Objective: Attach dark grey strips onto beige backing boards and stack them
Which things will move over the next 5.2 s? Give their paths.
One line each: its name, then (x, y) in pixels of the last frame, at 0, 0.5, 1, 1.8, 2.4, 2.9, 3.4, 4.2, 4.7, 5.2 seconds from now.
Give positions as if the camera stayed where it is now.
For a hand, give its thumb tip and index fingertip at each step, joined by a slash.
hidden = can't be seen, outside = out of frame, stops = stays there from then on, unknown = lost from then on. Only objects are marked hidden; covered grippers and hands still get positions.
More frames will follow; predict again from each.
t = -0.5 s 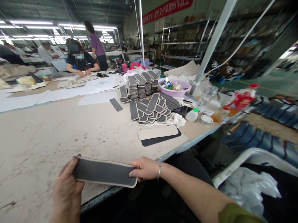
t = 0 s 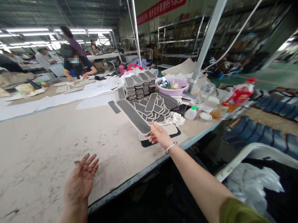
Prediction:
grey panel with beige border: (134, 117) (140, 106) stops
beige backing board: (159, 132) (157, 133) (150, 136) (136, 161) (136, 160) (135, 158) (133, 164) stops
dark grey strip: (114, 107) (114, 107) (114, 107) (114, 107) (116, 107) (115, 112) (110, 159) (102, 173) (128, 163) (133, 163)
left hand: (81, 160)/(89, 156) (102, 161)/(103, 158) (108, 163)/(108, 159) (119, 132)/(118, 131) (121, 112)/(119, 113) (114, 115)/(112, 115) (85, 172)/(85, 166) (63, 193)/(73, 180) (104, 174)/(102, 174) (111, 172)/(108, 177)
right hand: (149, 129)/(148, 127) (151, 138)/(154, 126) (144, 139)/(147, 136) (136, 174)/(135, 166) unknown

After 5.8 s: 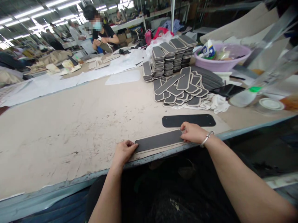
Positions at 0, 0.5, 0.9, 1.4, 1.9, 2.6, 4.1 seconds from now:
left hand: (137, 144)/(134, 149) (136, 145)/(132, 150) (135, 146)/(131, 148) (136, 146)/(131, 147) (136, 146)/(131, 147) (136, 146)/(131, 147) (164, 150)/(159, 135)
right hand: (184, 137)/(181, 131) (183, 137)/(180, 131) (182, 137)/(181, 131) (182, 137)/(180, 130) (182, 136)/(180, 130) (187, 129)/(185, 126) (168, 147)/(170, 130)

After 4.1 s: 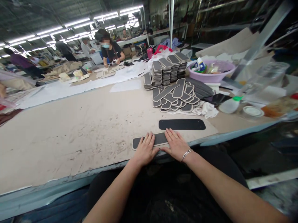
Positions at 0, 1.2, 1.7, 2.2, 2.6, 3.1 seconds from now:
beige backing board: (155, 140) (151, 142) (141, 145) (153, 95) (169, 96) (169, 96)
dark grey strip: (155, 140) (150, 142) (141, 145) (153, 95) (169, 96) (169, 96)
black rounded board with small holes: (182, 125) (182, 125) (182, 125) (182, 125) (185, 125) (175, 123)
left hand: (159, 149)/(155, 136) (143, 146)/(140, 136) unknown
right hand: (164, 147)/(165, 133) (171, 139)/(176, 127) (173, 126)/(172, 131) (184, 120)/(184, 117) (170, 138)/(171, 138) (166, 144)/(167, 144)

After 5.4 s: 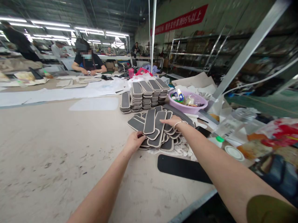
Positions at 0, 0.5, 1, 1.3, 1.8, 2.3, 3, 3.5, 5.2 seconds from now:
bunch of grey panels with beige borders: (153, 126) (142, 129) (136, 130) (133, 130) (125, 130) (125, 138) (133, 140) (120, 140) (101, 135)
left hand: (146, 137)/(145, 134) (124, 133)/(128, 133) (129, 135)/(132, 135) (127, 135)/(129, 135) (114, 132)/(125, 132) (116, 134)/(122, 132) (123, 136)/(123, 132) (111, 133)/(112, 131) unknown
right hand: (160, 121)/(170, 118) (152, 121)/(161, 118) (138, 122)/(146, 120) (133, 126)/(140, 121) (129, 137)/(131, 123) (123, 142)/(125, 119) (130, 140)/(136, 126) (117, 130)/(121, 122) (99, 147)/(110, 129)

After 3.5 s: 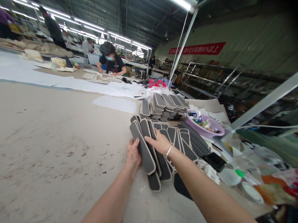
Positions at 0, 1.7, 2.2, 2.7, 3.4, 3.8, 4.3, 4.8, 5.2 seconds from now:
bunch of grey panels with beige borders: (147, 147) (138, 138) (131, 134) (132, 147) (140, 148) (136, 144) (136, 143) (134, 144) (134, 145)
right hand: (148, 137)/(150, 129) (134, 150)/(144, 134) (133, 152)/(139, 131) (141, 164)/(139, 141) (136, 155)/(146, 135) (138, 156)/(145, 142) (144, 157)/(149, 142) (156, 145)/(152, 140) (142, 152)/(142, 145)

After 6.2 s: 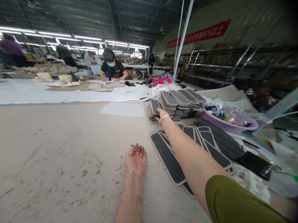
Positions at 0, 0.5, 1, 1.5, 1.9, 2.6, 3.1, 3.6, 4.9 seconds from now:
bunch of grey panels with beige borders: (170, 158) (170, 158) (170, 158) (170, 158) (178, 157) (174, 152) (165, 140) (154, 146) (152, 138)
left hand: (135, 147)/(137, 146) (135, 147)/(137, 146) (135, 147)/(137, 146) (158, 148)/(157, 150) (168, 152)/(165, 151) (166, 154)/(164, 151) (156, 147)/(155, 149) (137, 146)/(136, 144) (153, 145)/(148, 137)
right hand: (157, 109)/(159, 109) (156, 120)/(157, 121) (150, 116)/(150, 117) (185, 139)/(187, 135) (184, 146)/(199, 136) (172, 158)/(178, 147) (170, 153)/(169, 133) (164, 162)/(163, 149) (152, 159)/(165, 133)

